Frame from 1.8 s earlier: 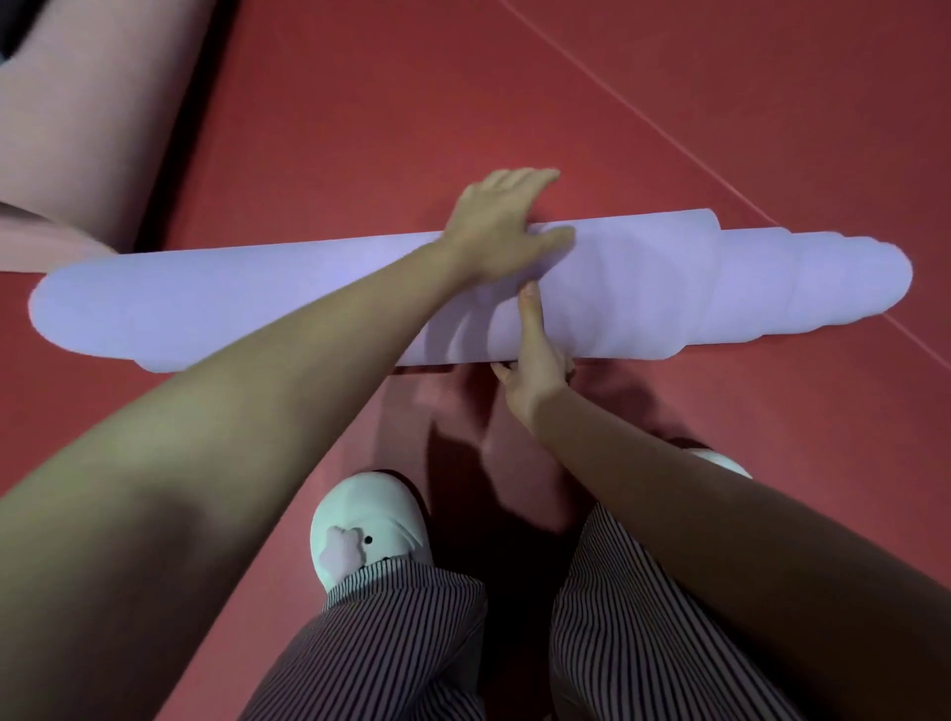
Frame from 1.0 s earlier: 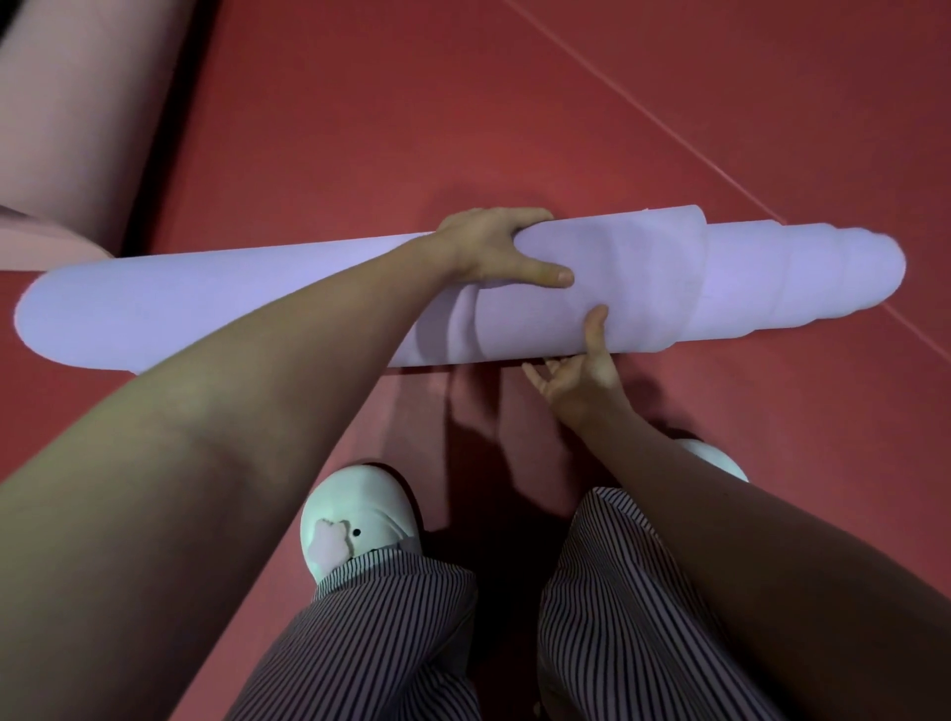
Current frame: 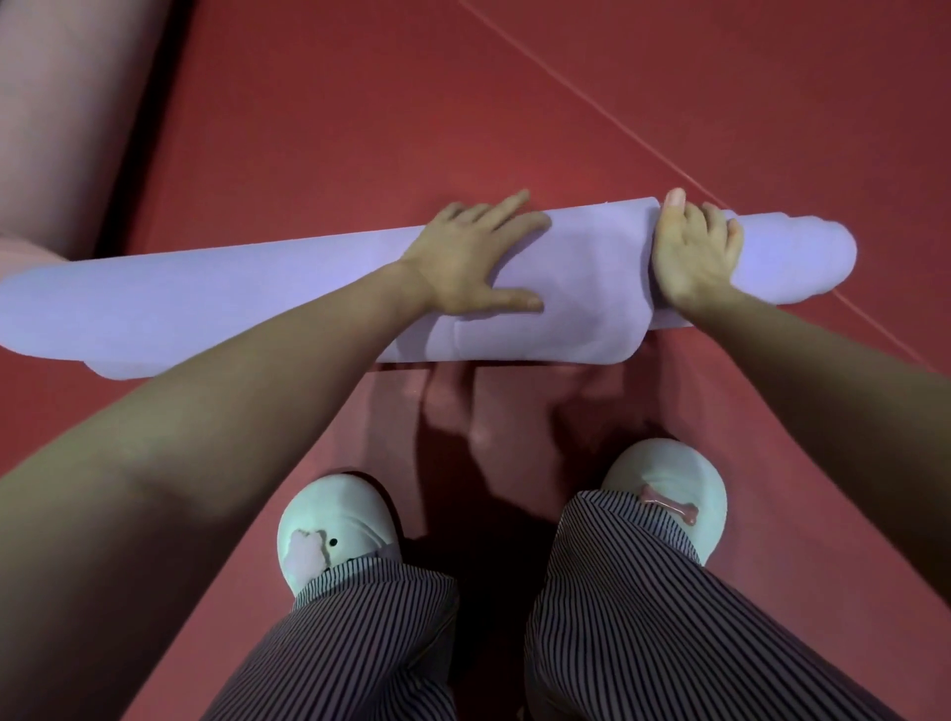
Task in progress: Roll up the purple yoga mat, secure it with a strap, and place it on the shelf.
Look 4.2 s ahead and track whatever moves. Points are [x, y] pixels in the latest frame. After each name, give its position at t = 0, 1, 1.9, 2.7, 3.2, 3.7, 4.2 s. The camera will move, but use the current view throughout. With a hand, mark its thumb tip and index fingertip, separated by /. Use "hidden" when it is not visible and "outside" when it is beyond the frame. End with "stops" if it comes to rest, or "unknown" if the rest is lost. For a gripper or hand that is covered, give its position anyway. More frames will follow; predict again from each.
purple yoga mat: [440, 297] [433, 313] [441, 333] [518, 310] [509, 106] hidden hidden
left hand: [539, 295]/[537, 219] [521, 355]/[546, 297] [571, 292]/[551, 269] [607, 242]/[573, 240] outside unknown
right hand: [675, 209]/[664, 203] [554, 245]/[595, 307] [564, 288]/[535, 306] [632, 219]/[610, 261] outside unknown

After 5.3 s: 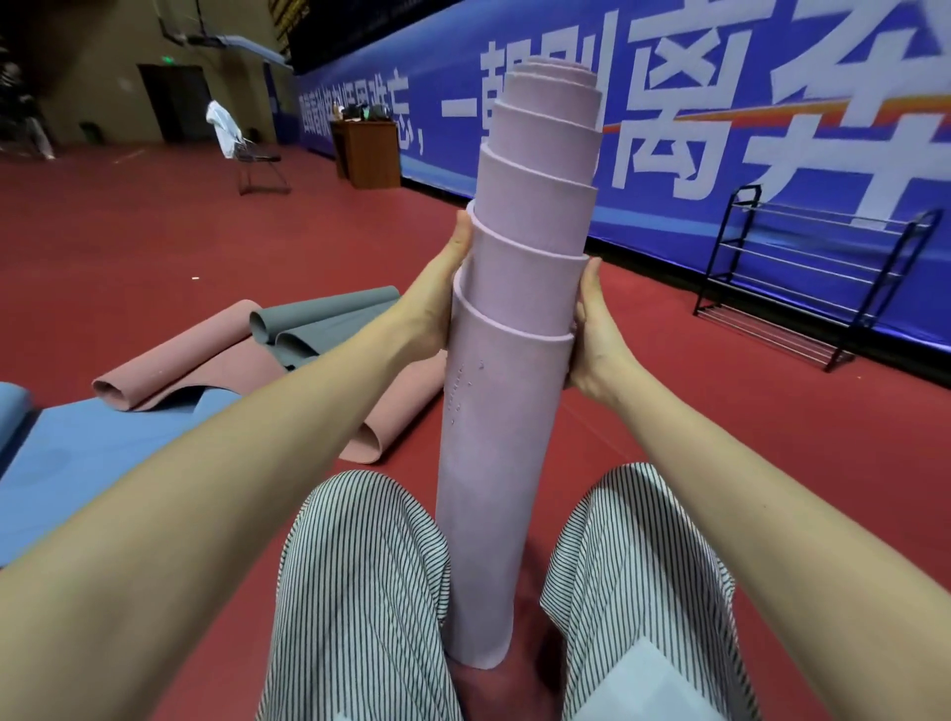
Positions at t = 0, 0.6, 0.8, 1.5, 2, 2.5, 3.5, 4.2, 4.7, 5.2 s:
purple yoga mat: [504, 387] [493, 429] [499, 418] [493, 459] [496, 452] [484, 471] [486, 472] [476, 493] [489, 497] [479, 530]
left hand: [491, 213]/[524, 258] [509, 313]/[510, 307] [528, 254]/[531, 273] [438, 246]/[488, 290] [489, 232]/[504, 276] [483, 284]/[479, 313] [472, 305]/[468, 308] [450, 324]/[448, 323] [465, 348]/[483, 325] [467, 357]/[473, 345]
right hand: [588, 266]/[525, 296] [564, 316]/[521, 323] [591, 264]/[523, 283] [545, 249]/[488, 290] [538, 237]/[508, 286] [506, 283]/[508, 309] [503, 303]/[503, 299] [505, 323]/[506, 326] [515, 356]/[513, 345] [494, 333]/[488, 324]

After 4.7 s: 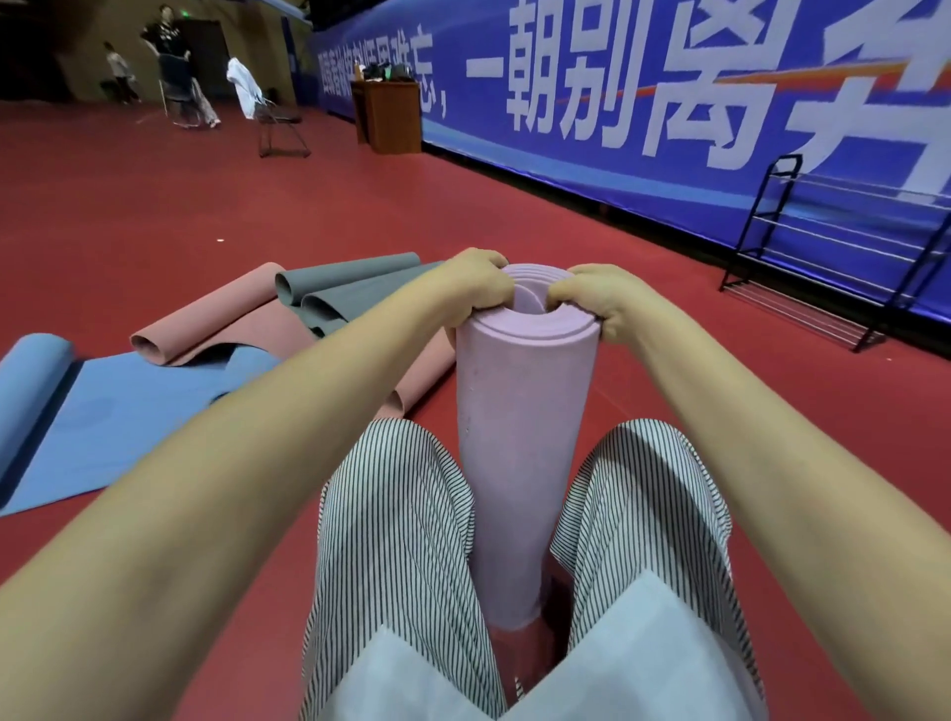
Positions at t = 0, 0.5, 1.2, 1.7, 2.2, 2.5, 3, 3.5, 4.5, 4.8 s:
purple yoga mat: [519, 446] [509, 476] stops
black cord loop strap: hidden hidden hidden outside outside outside [189, 600] [274, 477] [492, 357] [510, 330]
left hand: [503, 302]/[519, 281] [506, 310]/[510, 299] [208, 515]/[216, 509] outside outside outside [152, 586]/[169, 588] [228, 399]/[249, 403] [443, 289]/[473, 277] [474, 284]/[469, 272]
right hand: [550, 312]/[550, 301] [532, 288]/[526, 279] [158, 486]/[190, 505] outside outside outside [172, 569]/[192, 580] [243, 395]/[255, 431] [482, 293]/[486, 296] [494, 280]/[530, 271]

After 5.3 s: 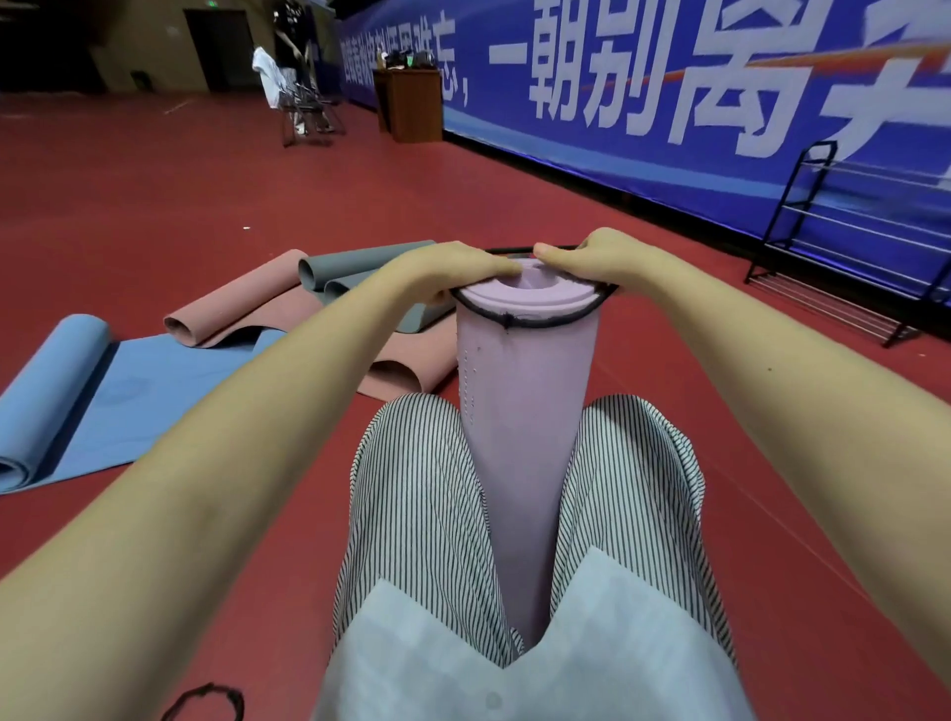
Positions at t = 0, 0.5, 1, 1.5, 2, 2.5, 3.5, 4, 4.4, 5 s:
black cord loop strap: [530, 294] [524, 335] [530, 371] [528, 360] [541, 361] [538, 355] [538, 385] [535, 393] [541, 405] [541, 426]
left hand: [519, 267]/[498, 281] [463, 230]/[485, 304] [514, 338]/[484, 309] [515, 350]/[495, 328] [516, 386]/[477, 319] [520, 351]/[499, 326] [524, 381]/[476, 325] [528, 423]/[518, 378] [528, 391]/[516, 372] [528, 405]/[505, 373]
right hand: [536, 250]/[590, 274] [601, 245]/[545, 295] [588, 345]/[563, 305] [555, 339]/[545, 338] [573, 358]/[606, 313] [557, 350]/[584, 337] [555, 369]/[612, 332] [548, 418]/[584, 374] [548, 378]/[580, 346] [557, 434]/[587, 385]

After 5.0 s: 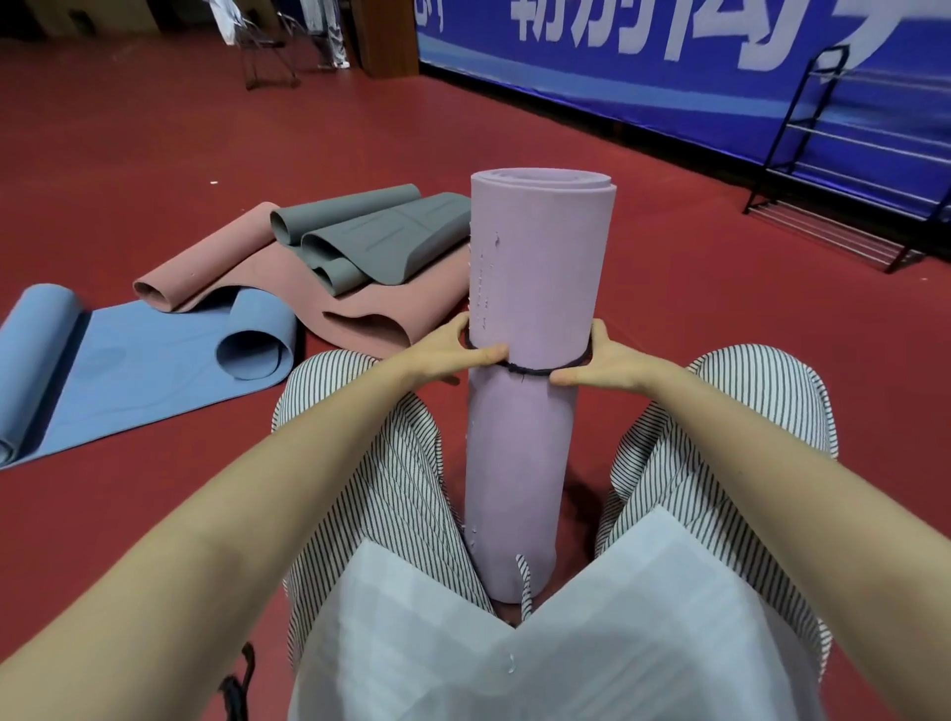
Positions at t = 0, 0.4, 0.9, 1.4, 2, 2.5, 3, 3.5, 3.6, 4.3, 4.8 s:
purple yoga mat: [523, 379] [525, 375] [525, 382] [522, 378] [527, 371] [560, 316] [614, 220] outside outside outside outside
black cord loop strap: [529, 369] [530, 369] [534, 386] [530, 389] [531, 381] [563, 320] [616, 213] outside outside outside outside
left hand: [514, 347]/[490, 315] [523, 370]/[489, 308] [526, 397]/[480, 323] [521, 391]/[493, 339] [512, 387]/[517, 348] [575, 293]/[563, 285] [626, 175]/[602, 199] outside outside outside outside
right hand: [548, 376]/[578, 323] [534, 361]/[579, 300] [541, 396]/[570, 352] [538, 380]/[570, 344] [533, 371]/[570, 322] [566, 294]/[601, 281] [624, 170]/[650, 186] outside outside outside outside

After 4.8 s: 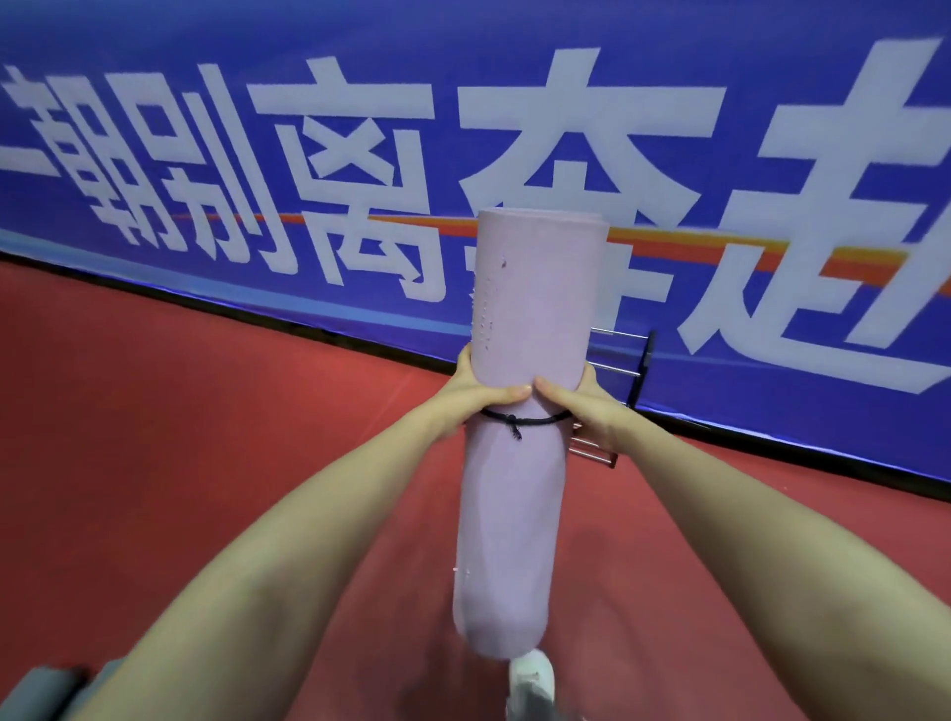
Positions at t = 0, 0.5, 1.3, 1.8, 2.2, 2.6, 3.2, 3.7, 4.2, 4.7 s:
purple yoga mat: [520, 419] [527, 271] [534, 211] [528, 225] [521, 231] [515, 251] [509, 262] [504, 273] stops
black cord loop strap: [523, 421] [525, 283] [528, 225] [522, 239] [514, 245] [509, 262] [503, 274] [499, 283] stops
left hand: [537, 395]/[490, 349] [531, 267]/[510, 236] [527, 221]/[519, 199] [521, 234]/[514, 216] [516, 241]/[510, 230] [508, 257]/[504, 237] [503, 267]/[499, 247] [502, 275]/[494, 263] [501, 284]/[493, 269] [503, 276]/[483, 277]
right hand: [531, 380]/[562, 360] [527, 259]/[556, 241] [528, 205]/[561, 199] [521, 227]/[550, 216] [516, 227]/[543, 226] [514, 245]/[540, 245] [505, 262]/[528, 261] [504, 271]/[514, 273] [508, 287]/[528, 277] [499, 277]/[520, 286]

